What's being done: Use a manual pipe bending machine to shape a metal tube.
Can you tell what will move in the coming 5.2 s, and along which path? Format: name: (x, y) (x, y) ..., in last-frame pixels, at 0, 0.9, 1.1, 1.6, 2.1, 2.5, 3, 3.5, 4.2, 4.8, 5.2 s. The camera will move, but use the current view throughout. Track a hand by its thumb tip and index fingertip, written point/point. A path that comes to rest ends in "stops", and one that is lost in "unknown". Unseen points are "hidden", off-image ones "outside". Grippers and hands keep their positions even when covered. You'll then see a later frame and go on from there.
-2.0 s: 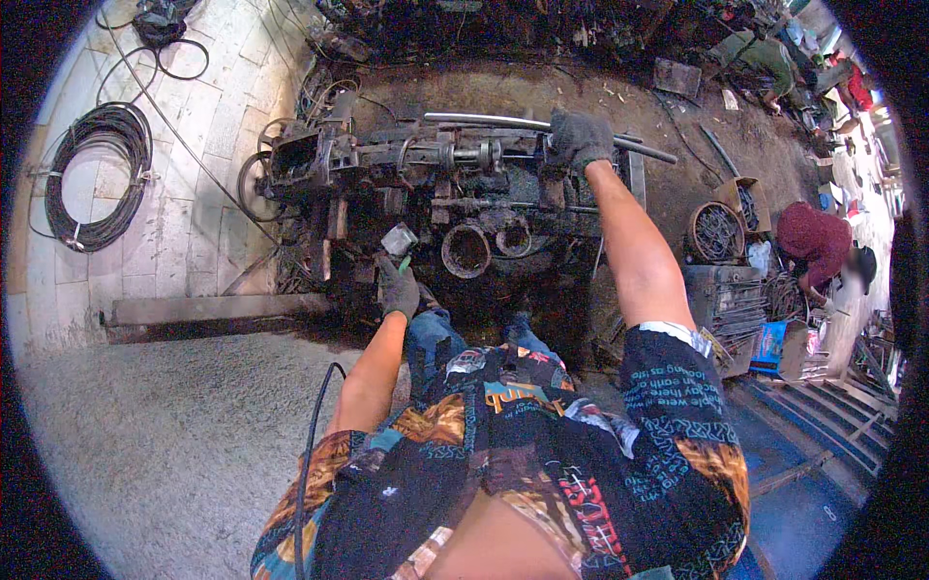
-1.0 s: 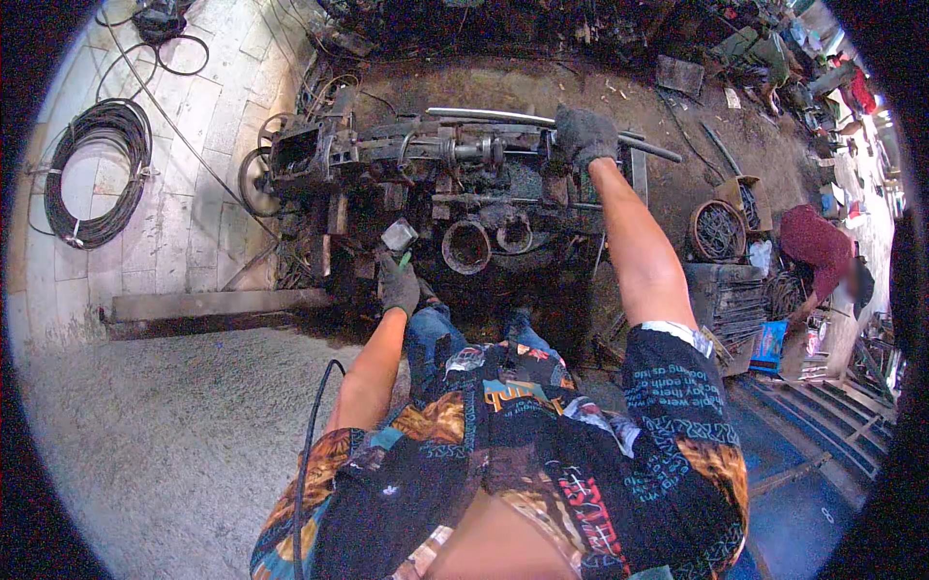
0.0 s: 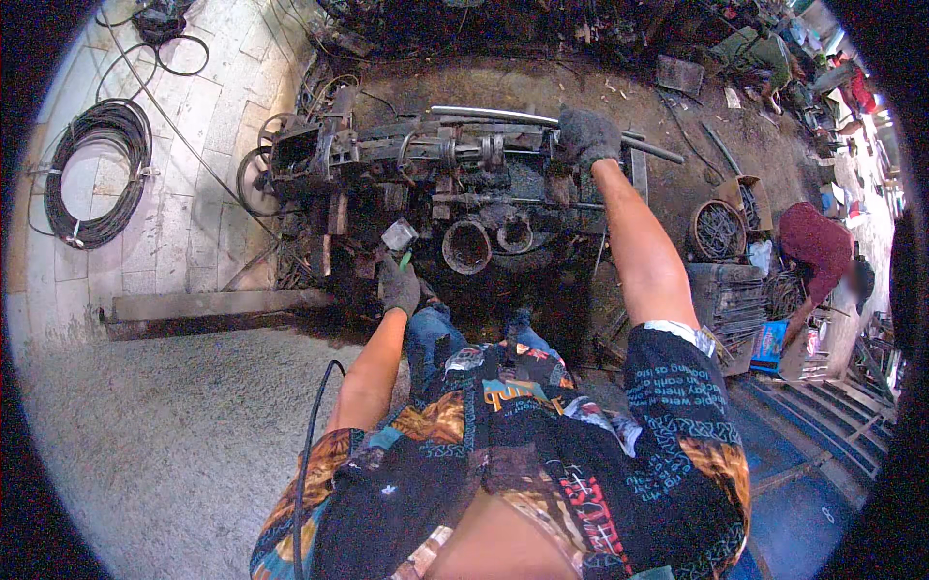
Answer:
left hand: (410, 263)/(386, 251) (410, 262)/(388, 248) (410, 264)/(389, 249) (409, 264)/(393, 248) (410, 266)/(392, 249) (410, 267)/(394, 250) (410, 266)/(394, 248) (410, 265)/(395, 250) (407, 264)/(397, 252) (407, 265)/(405, 254) (408, 265)/(405, 256)

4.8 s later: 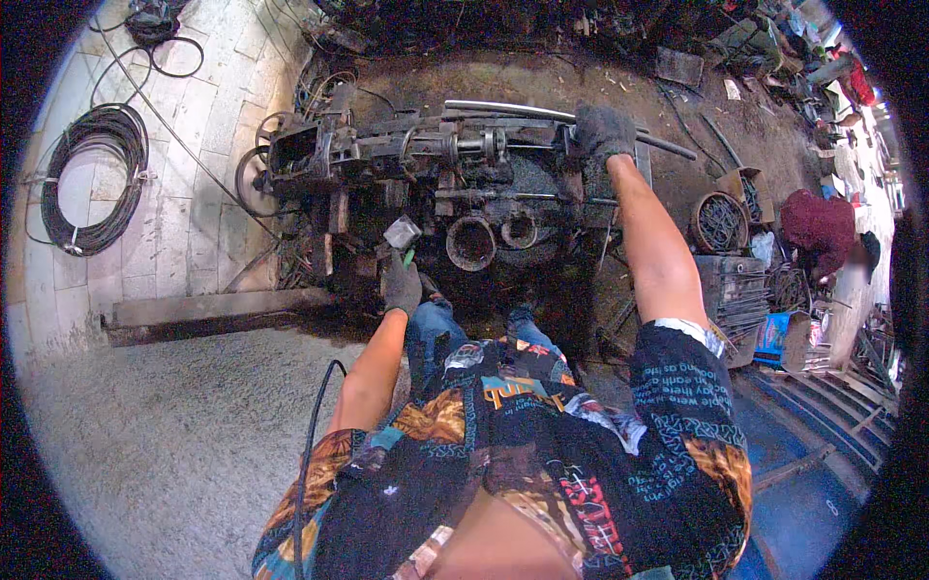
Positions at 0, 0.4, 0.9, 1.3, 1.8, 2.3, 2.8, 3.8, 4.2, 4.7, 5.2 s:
long shiny steel handle bar: (576, 117) (577, 118) (578, 118) (580, 118) (584, 119) (588, 120) (592, 124) (590, 126) (587, 119) (594, 119) (597, 122)
small green switch lever: (408, 257) (408, 256) (408, 256) (409, 256) (408, 257) (408, 260) (409, 278) (411, 259) hidden hidden hidden
left hand: (410, 262)/(407, 251) (411, 262)/(407, 253) (412, 265)/(398, 249) (411, 263)/(408, 252) (412, 265)/(400, 257) (412, 269)/(404, 263) (420, 292)/(409, 284) (413, 269)/(409, 266) (400, 258)/(397, 250) (396, 195)/(390, 183) (421, 143)/(415, 120)
right hand: (582, 120)/(586, 120) (582, 117)/(588, 118) (581, 114)/(587, 118) (584, 117)/(588, 118) (592, 122)/(596, 121) (596, 127)/(601, 125) (605, 126)/(612, 130) (598, 125)/(605, 130) (594, 114)/(597, 122) (619, 130)/(626, 128) (642, 130)/(648, 129)

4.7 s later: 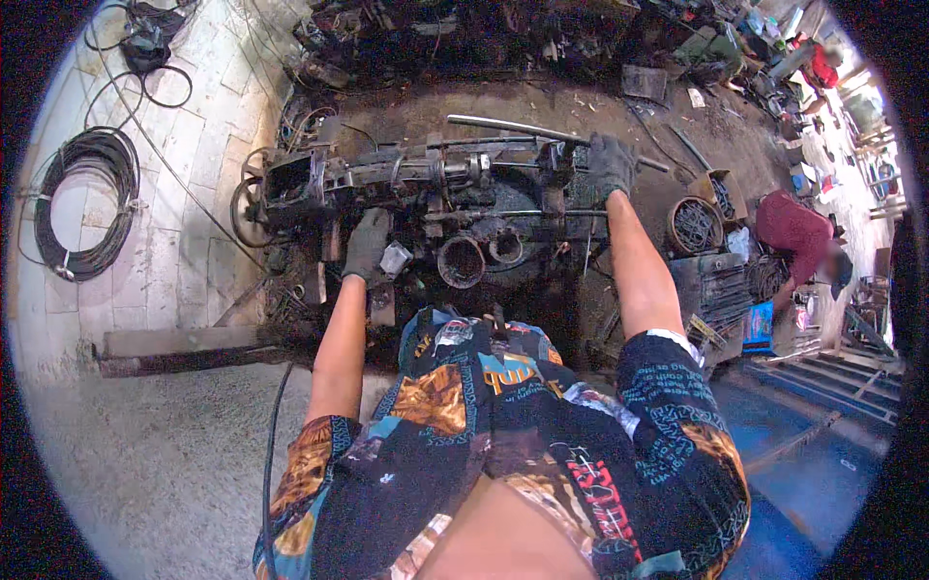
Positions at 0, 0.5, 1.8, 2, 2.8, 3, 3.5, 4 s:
long shiny steel handle bar: (566, 136) (568, 139) (547, 159) (555, 166) (551, 143) (552, 120) (560, 148) (552, 130)
left hand: (387, 220)/(380, 209) (410, 168)/(403, 147) (418, 180)/(420, 164) (404, 195)/(396, 176) (394, 197)/(391, 176) (395, 194)/(391, 174) stops
right hand: (590, 144)/(596, 142) (610, 143)/(616, 141) (606, 105)/(611, 106) (571, 77)/(574, 79) (551, 141)/(561, 151) (535, 128)/(544, 134) (538, 153)/(533, 139) (552, 153)/(552, 135)

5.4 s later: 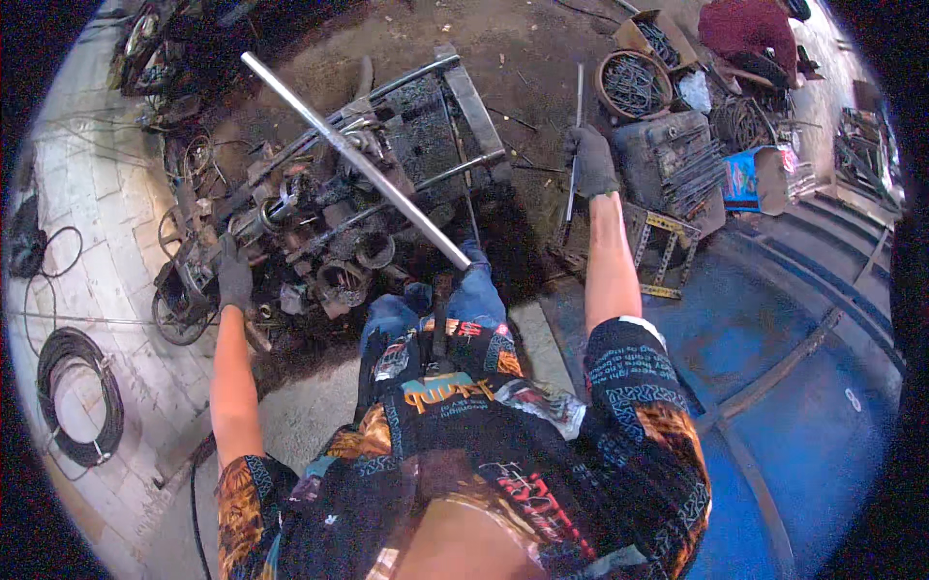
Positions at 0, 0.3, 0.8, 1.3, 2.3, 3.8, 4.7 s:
thin metal rod: (575, 142) (541, 153) (529, 116) stops
left hand: (240, 251)/(228, 235) (235, 255)/(222, 237) (232, 256)/(221, 237) (246, 239)/(241, 228) (556, 106)/(555, 91) (573, 160)/(565, 143) (570, 157)/(561, 149)
right hand: (572, 125)/(567, 129) (550, 165)/(552, 159) (546, 157)/(548, 151) (548, 281)/(551, 277) (650, 187)/(647, 189) (673, 163)/(679, 167) (665, 181)/(665, 184)

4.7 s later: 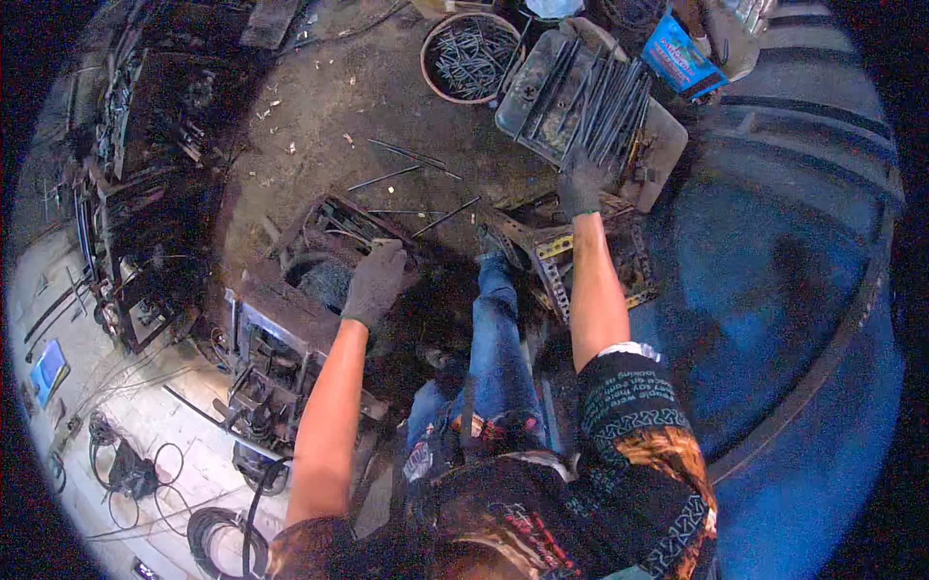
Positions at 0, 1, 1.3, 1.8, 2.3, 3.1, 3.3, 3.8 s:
thin metal rod: (588, 133) (349, 350) (308, 354) (292, 326) (280, 338) (269, 363) stops
dark metal sliding vise carriage: (276, 345) (276, 345) (276, 345) (276, 345) (276, 345) (289, 357) stops
left hand: (405, 259)/(399, 247) (259, 444)/(244, 438) (283, 437)/(270, 432) (302, 445)/(292, 442) (317, 442)/(304, 438) (324, 453)/(318, 443) (323, 451)/(313, 443) (339, 456)/(332, 449)
right hand: (567, 154)/(573, 152) (396, 375)/(396, 357) (345, 370)/(345, 346) (305, 321)/(306, 299) (288, 337)/(285, 328) (279, 353)/(252, 340) (281, 350)/(256, 334) (284, 340)/(281, 331)

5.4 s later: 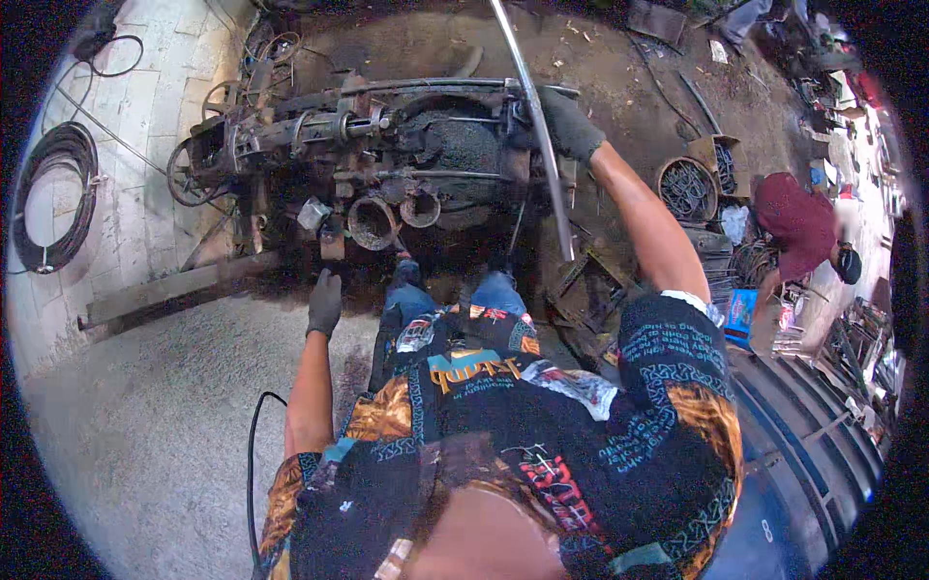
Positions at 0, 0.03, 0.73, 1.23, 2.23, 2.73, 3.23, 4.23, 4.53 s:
long shiny steel handle bar: (539, 116) (539, 116) (539, 116) (539, 116) (468, 62) (520, 103) (533, 121) (519, 105) (510, 95)
left hand: (338, 278)/(328, 267) (339, 277)/(329, 267) (341, 261)/(338, 249) (344, 266)/(334, 256) (315, 151)/(303, 131) (328, 147)/(308, 128) (324, 148)/(310, 129) (431, 137)/(425, 137) (415, 91)/(419, 90)
right hand: (518, 101)/(509, 98) (524, 107)/(518, 94) (558, 135)/(548, 127) (551, 130)/(542, 116) (455, 99)/(460, 94) (557, 157)/(562, 159) (501, 90)/(497, 82) (611, 98)/(628, 100) (614, 134)/(626, 138)

